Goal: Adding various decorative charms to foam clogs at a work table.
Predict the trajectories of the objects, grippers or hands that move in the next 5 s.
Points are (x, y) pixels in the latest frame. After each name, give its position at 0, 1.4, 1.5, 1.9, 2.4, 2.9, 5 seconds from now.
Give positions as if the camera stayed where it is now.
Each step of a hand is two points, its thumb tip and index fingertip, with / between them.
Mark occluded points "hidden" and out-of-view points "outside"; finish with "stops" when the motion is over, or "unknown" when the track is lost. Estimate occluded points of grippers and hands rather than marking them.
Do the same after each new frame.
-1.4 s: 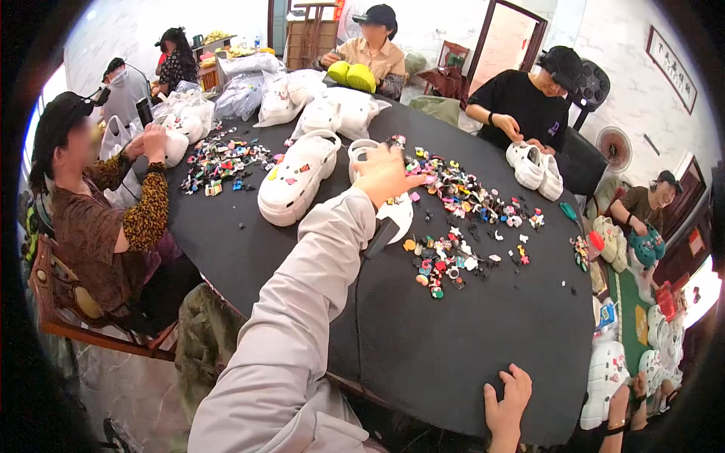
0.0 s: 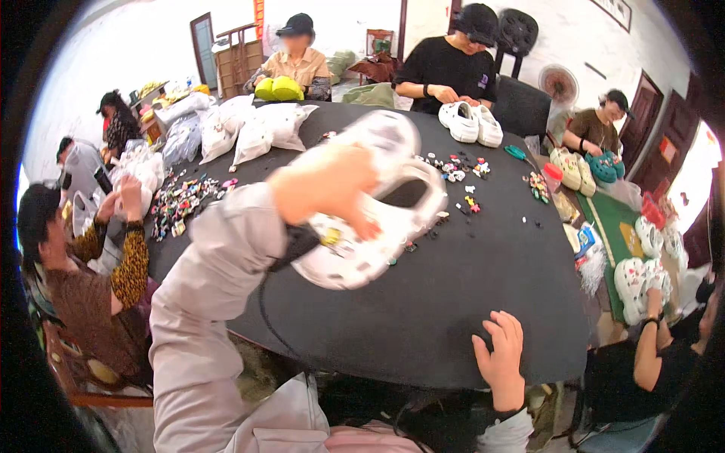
white clog with bunny and starfish charms: (368, 232) (469, 319) (476, 316) (473, 318) (463, 324) (454, 327) (456, 331)
white clog with yellow, pink and orange charms: (374, 147) (469, 254) (470, 255) (481, 258) (488, 263) (474, 264) (478, 269)
yellow charm: (330, 238) (460, 311) (471, 313) (464, 308) (456, 318) (448, 314) hidden
left hand: (367, 234)/(349, 192) (421, 257)/(420, 235) (425, 260)/(422, 237) (426, 258)/(430, 240) (433, 255)/(448, 232) (433, 252)/(438, 240) (428, 303)/(436, 298)
right hand: (472, 341)/(485, 326) (512, 294)/(509, 284) (517, 290)/(513, 278) (515, 289)/(511, 271) (511, 315)/(508, 306) (497, 315)/(500, 300) (481, 310)/(495, 295)

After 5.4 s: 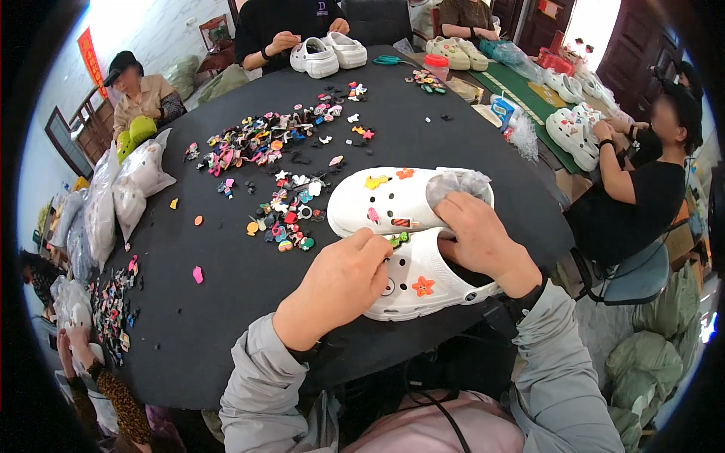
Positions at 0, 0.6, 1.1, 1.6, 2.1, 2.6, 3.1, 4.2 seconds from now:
left hand: (382, 264)/(383, 255) (381, 276)/(368, 273) (371, 263)/(359, 270) (354, 235)/(355, 249) (359, 239)/(360, 229) (354, 257)/(358, 247) (352, 261)/(355, 255) (372, 253)/(382, 246)
right hand: (435, 240)/(441, 218) (437, 242)/(443, 222) (451, 248)/(448, 232) (450, 243)/(449, 224) (450, 242)/(450, 223) (445, 245)/(446, 223) (446, 245)/(445, 222) (432, 246)/(440, 223)

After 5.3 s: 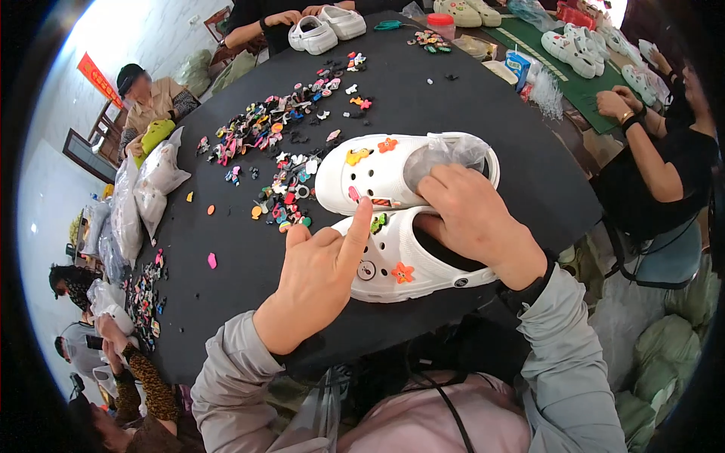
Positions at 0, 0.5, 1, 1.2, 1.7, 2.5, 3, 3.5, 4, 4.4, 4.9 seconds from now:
white clog with bunny and starfish charms: (408, 256) (411, 251) (411, 252) (411, 253) (408, 271) (421, 274) (427, 274) (421, 275) (415, 264) (427, 264) (433, 260)
white clog with yellow, pink and orange charms: (401, 172) (403, 166) (386, 169) (384, 173) (394, 183) stops
yellow charm: hidden hidden (368, 224) (371, 230) (356, 243) stops
light green charm: (378, 223) (378, 223) (378, 223) (378, 223) (378, 223) (395, 268) (378, 266) (377, 271) hidden hidden hidden
left hand: (349, 259)/(367, 200) (354, 242)/(373, 191) (352, 211)/(352, 206) (365, 231)/(353, 217) (375, 301)/(358, 226) (377, 281)/(399, 260) (398, 264)/(384, 258) (397, 283)/(390, 259) (394, 292)/(398, 267) (388, 289)/(394, 261) (390, 263)/(391, 253)
right hand: (421, 221)/(428, 199) (423, 218)/(431, 195) (436, 215)/(437, 188) (443, 219)/(439, 193) (462, 247)/(447, 232) (459, 247)/(447, 234) (459, 249)/(447, 234) (459, 253)/(445, 240) (459, 249)/(446, 231) (461, 240)/(443, 208) (458, 229)/(441, 202)

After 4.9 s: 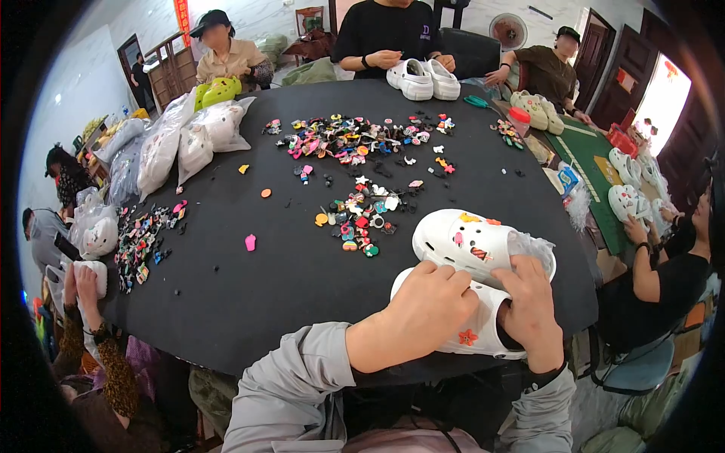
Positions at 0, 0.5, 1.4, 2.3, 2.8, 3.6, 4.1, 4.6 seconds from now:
white clog with bunny and starfish charms: (473, 319) (474, 319) (455, 313) (453, 317) (460, 330) (463, 333) (456, 335) (465, 331)
white clog with yellow, pink and orange charms: (480, 246) (482, 245) (483, 247) (498, 251) (489, 248) (493, 250) stops
dark green charm with black back: hidden hidden hidden (482, 254) (483, 292) (482, 301) stops
left hand: (452, 311)/(457, 303) (447, 310)/(453, 304) (348, 167)/(338, 169) (467, 253)/(473, 244) (469, 291)/(479, 285) (471, 305)/(479, 300) (467, 302)/(477, 286) (467, 311)/(478, 298)
right hand: (500, 300)/(498, 275) (504, 300)/(499, 278) (492, 301)/(496, 283) (485, 306)/(490, 291) (492, 316)/(496, 304) stops

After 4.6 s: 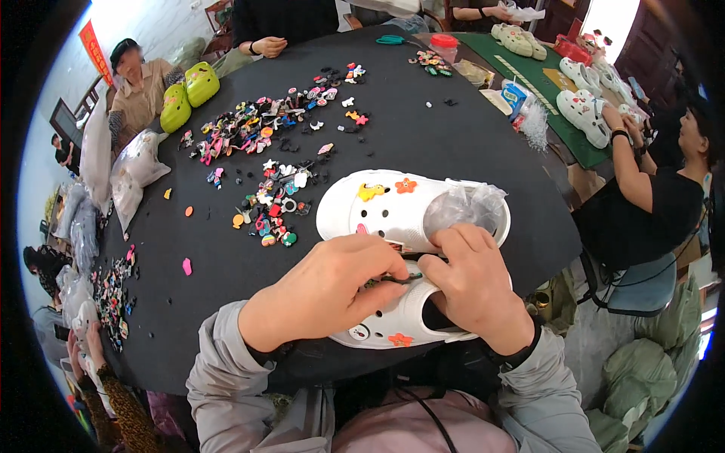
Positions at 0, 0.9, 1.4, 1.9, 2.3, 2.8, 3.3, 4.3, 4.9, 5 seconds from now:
white clog with bunny and starfish charms: (406, 308) (395, 310) (397, 313) (399, 314) (401, 305) (380, 305) (383, 314) (387, 309) (404, 301) (406, 299)
dark green charm with black back: (399, 279) (392, 276) (392, 271) (392, 266) (393, 262) (387, 262) stops
left hand: (389, 293)/(399, 276) (379, 277)/(400, 259) (379, 278)/(399, 262) (389, 266)/(401, 244) (384, 270)/(395, 220) (368, 255)/(383, 217) (371, 291)/(371, 277) (361, 291)/(365, 279) (368, 280)/(372, 272) (367, 280)/(374, 274)
right hand: (432, 280)/(433, 270) (433, 281)/(433, 269) (421, 269)/(422, 259) (417, 267)/(418, 256) (429, 262)/(428, 251) (441, 261)/(429, 248) (441, 269)/(434, 255) (439, 257)/(435, 246) (417, 258)/(423, 248) (417, 258)/(423, 247)

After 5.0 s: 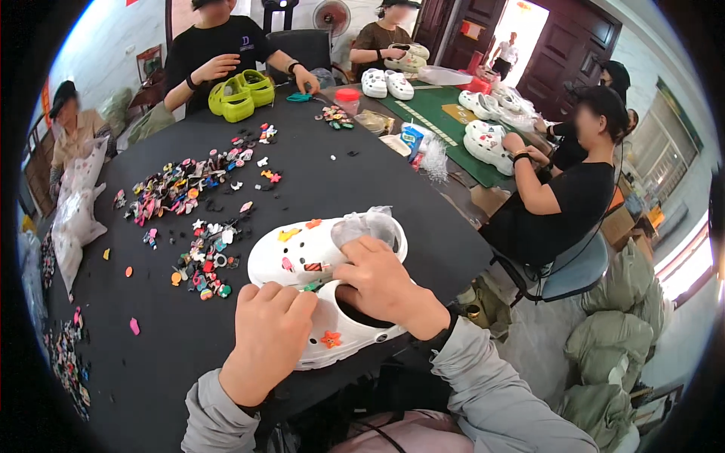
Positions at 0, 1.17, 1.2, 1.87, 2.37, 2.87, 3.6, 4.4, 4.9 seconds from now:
white clog with bunny and starfish charms: (338, 327) (397, 259) (412, 244) (477, 197) (462, 202) stops
white clog with yellow, pink and orange charms: (324, 247) (407, 176) (422, 167) (500, 177) (470, 181) stops
yellow charm: hidden (368, 230) (384, 213) hidden hidden hidden hidden hidden hidden
light green charm: hidden (404, 231) (419, 216) hidden hidden hidden hidden hidden hidden
dark green charm with black back: (312, 287) (420, 218) (435, 205) hidden hidden hidden hidden hidden hidden
left hand: (300, 313)/(304, 306) (302, 313)/(298, 303) (307, 320)/(303, 305) (330, 360)/(320, 303) (340, 353)/(330, 302) (349, 335)/(334, 296) outside outside outside
right hand: (339, 290)/(342, 280) (440, 224)/(430, 214) (453, 217)/(444, 207) (493, 186)/(497, 187) (474, 191)/(469, 179) (388, 258)/(383, 235) (365, 265)/(365, 243) (376, 261)/(378, 239) (368, 268)/(369, 245)

